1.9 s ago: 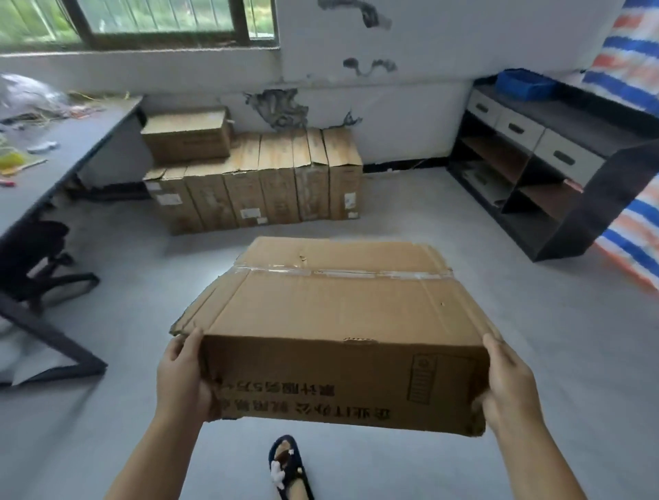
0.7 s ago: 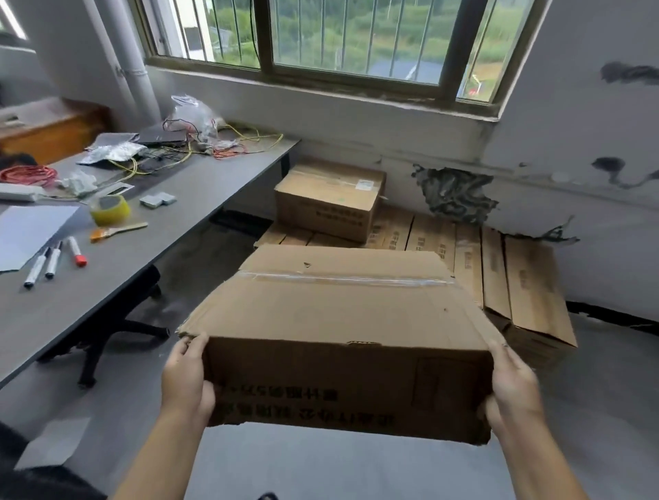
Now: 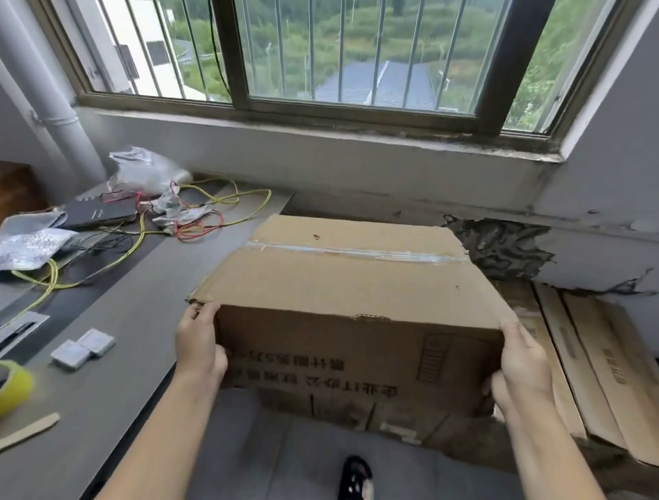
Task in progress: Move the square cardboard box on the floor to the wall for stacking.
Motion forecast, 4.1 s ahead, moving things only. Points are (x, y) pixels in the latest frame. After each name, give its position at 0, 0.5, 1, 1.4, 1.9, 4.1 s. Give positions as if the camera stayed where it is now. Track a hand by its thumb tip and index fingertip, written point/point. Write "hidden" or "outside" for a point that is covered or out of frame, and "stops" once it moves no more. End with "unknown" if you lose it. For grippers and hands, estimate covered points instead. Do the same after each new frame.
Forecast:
cardboard box with a single tape seam: (352, 304) (352, 209) (342, 216) (338, 213) (329, 198) hidden
left hand: (218, 301)/(217, 298) (267, 209)/(267, 209) (268, 228)/(262, 231) (269, 235)/(256, 239) (303, 238)/(310, 220) unknown
right hand: (503, 318)/(492, 317) (441, 227)/(437, 228) (415, 252)/(417, 255) (410, 255)/(421, 259) (375, 274)/(398, 257) unknown

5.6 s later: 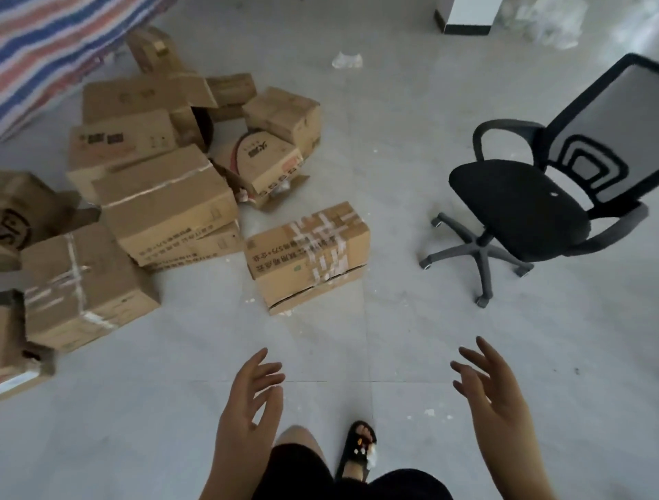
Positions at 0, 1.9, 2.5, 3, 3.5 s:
heavily taped cardboard box: (309, 256) (302, 257) (239, 238) (191, 450) outside
left hand: (282, 385)/(279, 355) (235, 241)/(240, 251) (204, 296)/(206, 299) outside unknown
right hand: (462, 370)/(474, 341) (335, 197)/(344, 210) (277, 145)/(276, 156) (197, 270)/(200, 276) outside

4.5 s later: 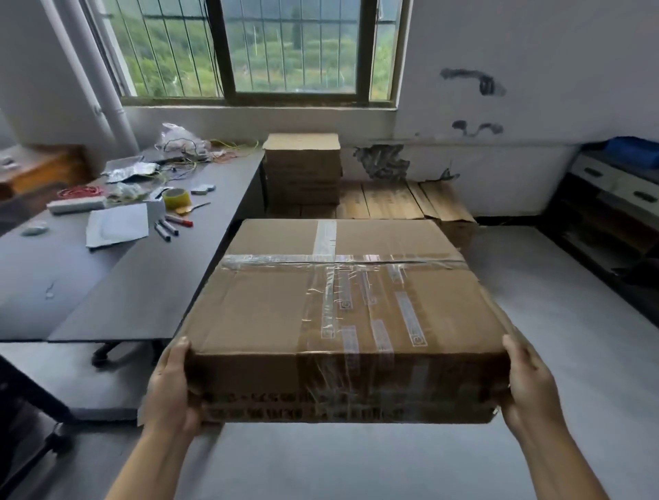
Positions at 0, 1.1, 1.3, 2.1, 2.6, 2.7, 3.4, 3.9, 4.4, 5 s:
heavily taped cardboard box: (345, 318) (313, 116) (306, 106) (302, 116) (300, 121) (300, 121) (301, 124) (301, 124) hidden hidden
left hand: (183, 337)/(195, 329) (248, 117)/(250, 117) (249, 102)/(250, 101) (261, 108)/(263, 109) (258, 114)/(259, 116) (258, 113)/(259, 117) (271, 133)/(269, 130) (301, 161)/(306, 150) (352, 187)/(365, 184) (442, 245)/(462, 254)
right hand: (508, 334)/(500, 324) (374, 105)/(372, 108) (360, 95)/(358, 95) (343, 107)/(344, 107) (339, 117)/(341, 119) (339, 117)/(341, 118) (312, 136)/(318, 132) (317, 154)/(330, 155) (363, 206)/(377, 197) (413, 298)/(439, 280)

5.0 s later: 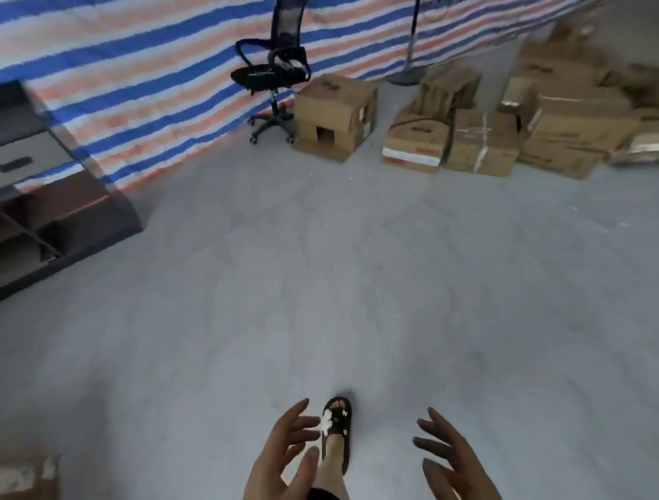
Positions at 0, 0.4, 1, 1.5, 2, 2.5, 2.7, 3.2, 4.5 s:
creased cardboard box with a torn side: (579, 113) (579, 113) (579, 113) (579, 113) (579, 113) (579, 113) (579, 113) (579, 113) (595, 77)
left hand: (311, 459)/(319, 401) (376, 252)/(386, 227) (536, 134)/(536, 124) (548, 80)/(558, 62) (580, 60)/(591, 45) (648, 30)/(644, 26) (638, 35)/(643, 23) (618, 39)/(615, 36) (565, 68)/(557, 75)
right hand: (422, 465)/(422, 421) (462, 323)/(472, 275) (605, 160)/(623, 139) (636, 109)/(654, 89) outside outside outside outside (658, 62)/(655, 68)

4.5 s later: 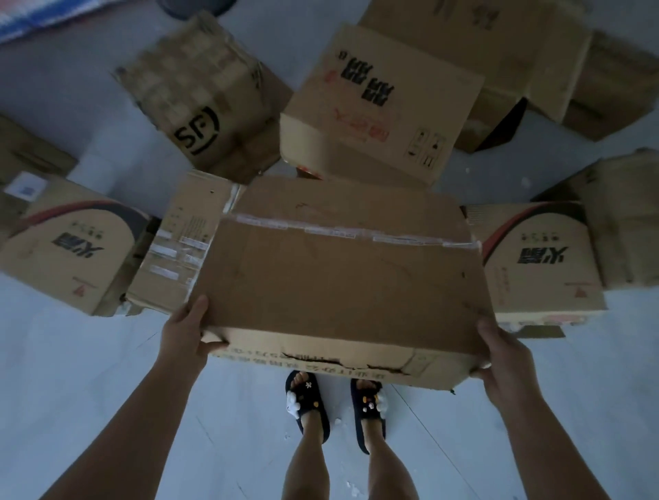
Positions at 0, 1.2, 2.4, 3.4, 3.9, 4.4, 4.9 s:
creased cardboard box with a torn side: (345, 278) outside hidden hidden hidden hidden hidden
right hand: (481, 320)/(480, 317) outside unknown

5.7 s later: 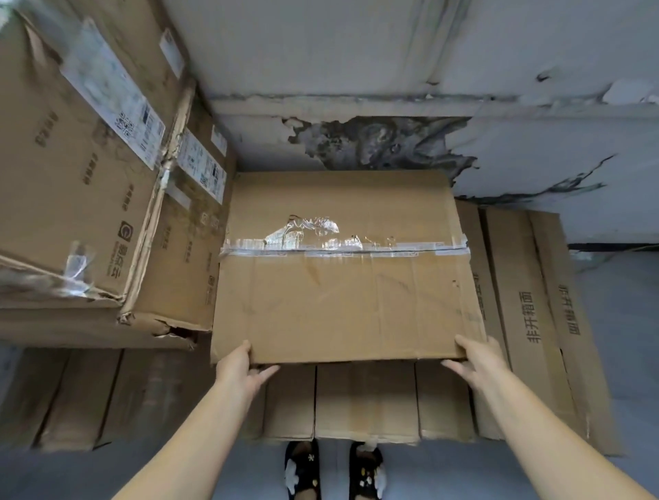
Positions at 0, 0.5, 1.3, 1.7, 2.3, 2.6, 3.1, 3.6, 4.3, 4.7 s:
creased cardboard box with a torn side: (345, 268) (342, 237) (338, 239) (338, 239) (338, 239) hidden hidden hidden hidden hidden
left hand: (248, 342)/(243, 344) (251, 311)/(248, 314) outside outside unknown
right hand: (454, 338)/(470, 333) (448, 312)/(470, 303) outside outside unknown

